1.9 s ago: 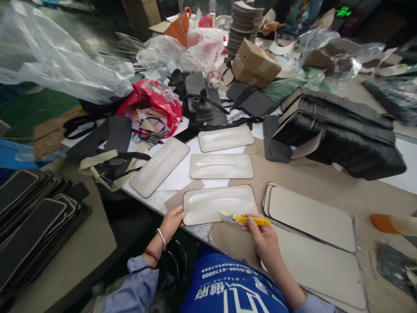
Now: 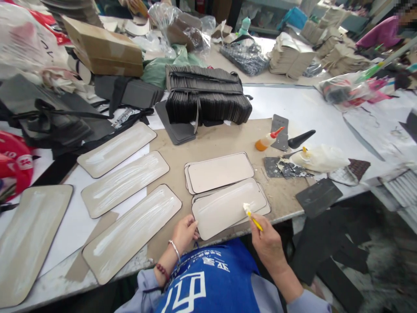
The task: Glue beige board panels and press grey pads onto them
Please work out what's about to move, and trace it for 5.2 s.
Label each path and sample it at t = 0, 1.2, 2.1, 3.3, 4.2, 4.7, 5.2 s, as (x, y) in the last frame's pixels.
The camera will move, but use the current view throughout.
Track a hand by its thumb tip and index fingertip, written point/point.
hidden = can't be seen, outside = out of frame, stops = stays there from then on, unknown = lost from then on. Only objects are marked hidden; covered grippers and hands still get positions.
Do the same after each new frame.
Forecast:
yellow-handled glue brush: (253, 218) (269, 199) (273, 188) (318, 153) (276, 170) (219, 165) (260, 164)
beige board panel: (228, 209) (229, 207) (232, 208) (205, 145) stops
left hand: (200, 222)/(196, 226) (199, 220)/(196, 225) (199, 221)/(196, 227) (173, 176)/(169, 176) (195, 188)/(190, 183) (192, 185)/(192, 187) (192, 184)/(191, 186)
right hand: (251, 223)/(248, 217) (268, 196)/(265, 195) (276, 186)/(272, 188) (320, 154)/(318, 155) (284, 166)/(281, 170) (223, 159)/(224, 162) (261, 162)/(259, 164)

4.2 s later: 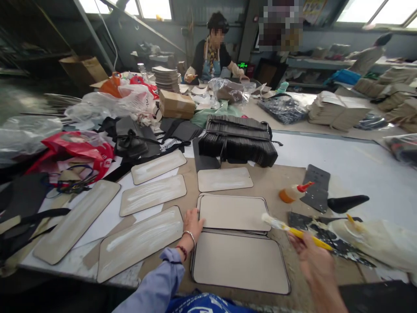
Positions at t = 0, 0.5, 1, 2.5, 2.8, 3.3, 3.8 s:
yellow-handled glue brush: (295, 232) (229, 205) (275, 218) hidden (212, 233) (219, 223) hidden
beige board panel: (233, 213) (232, 213) (230, 212) (225, 217) (224, 215) (226, 217) (236, 216)
left hand: (201, 219)/(199, 213) (200, 216)/(199, 218) (199, 215)/(198, 217) (191, 219)/(192, 218) (192, 219)/(191, 218) (193, 220)/(192, 220) (200, 214)/(204, 214)
right hand: (304, 231)/(303, 235) (233, 199)/(235, 203) (274, 216)/(274, 218) unknown

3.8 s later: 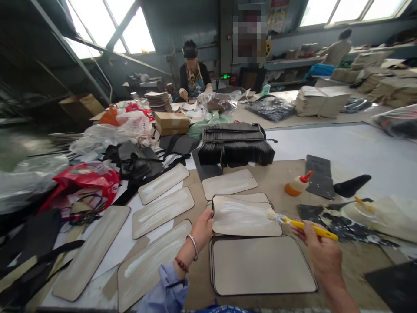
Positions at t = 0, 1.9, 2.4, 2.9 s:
yellow-handled glue brush: hidden hidden (278, 210) (294, 252)
beige board panel: (246, 217) (125, 223) (57, 245) (57, 245)
left hand: (211, 221)/(215, 220) (36, 288)/(43, 274) unknown

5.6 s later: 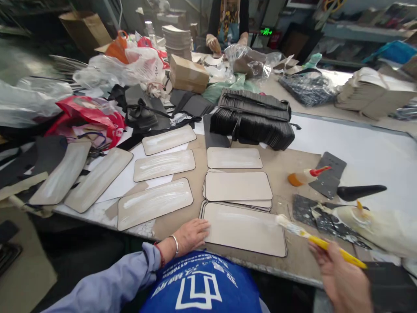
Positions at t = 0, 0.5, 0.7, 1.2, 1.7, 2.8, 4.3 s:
yellow-handled glue brush: hidden (236, 220) (275, 233) (284, 251) (216, 241) (282, 251) (313, 267)
beige board panel: (244, 229) (238, 226) (236, 226) (235, 226) (234, 221) (234, 227) (245, 230)
left hand: (204, 243)/(208, 236) (204, 241)/(207, 236) (204, 241)/(207, 235) (203, 240)/(208, 232) (201, 235)/(206, 231) (200, 236)/(203, 234) (202, 232)/(207, 227)

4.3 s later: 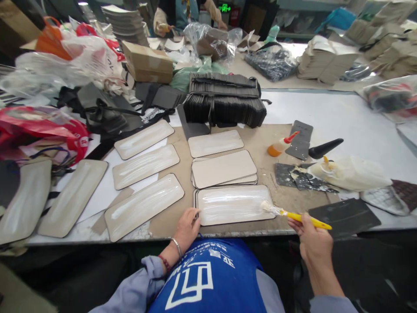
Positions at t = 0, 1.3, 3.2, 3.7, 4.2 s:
yellow-handled glue brush: (295, 217) (277, 201) hidden hidden (226, 216)
beige board panel: (235, 204) (236, 205) (139, 115) (39, 142) (57, 142)
left hand: (197, 218)/(201, 213) (200, 213)/(203, 208) (39, 133)/(46, 111) (39, 158)/(31, 151) (82, 174)/(83, 171)
right hand: (299, 213)/(297, 216) (277, 198)/(274, 200) unknown

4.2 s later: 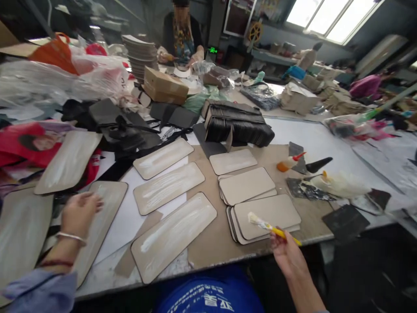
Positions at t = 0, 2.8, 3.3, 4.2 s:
yellow-handled glue brush: (274, 230) (367, 200) (287, 216) hidden
beige board panel: (267, 217) (280, 215) (273, 216) (274, 216)
left hand: (117, 198)/(115, 194) (247, 240)/(249, 235) (246, 243)/(248, 238) (245, 244)/(248, 238)
right hand: (279, 227)/(276, 227) (371, 200)/(369, 203) (293, 212)/(285, 213) unknown

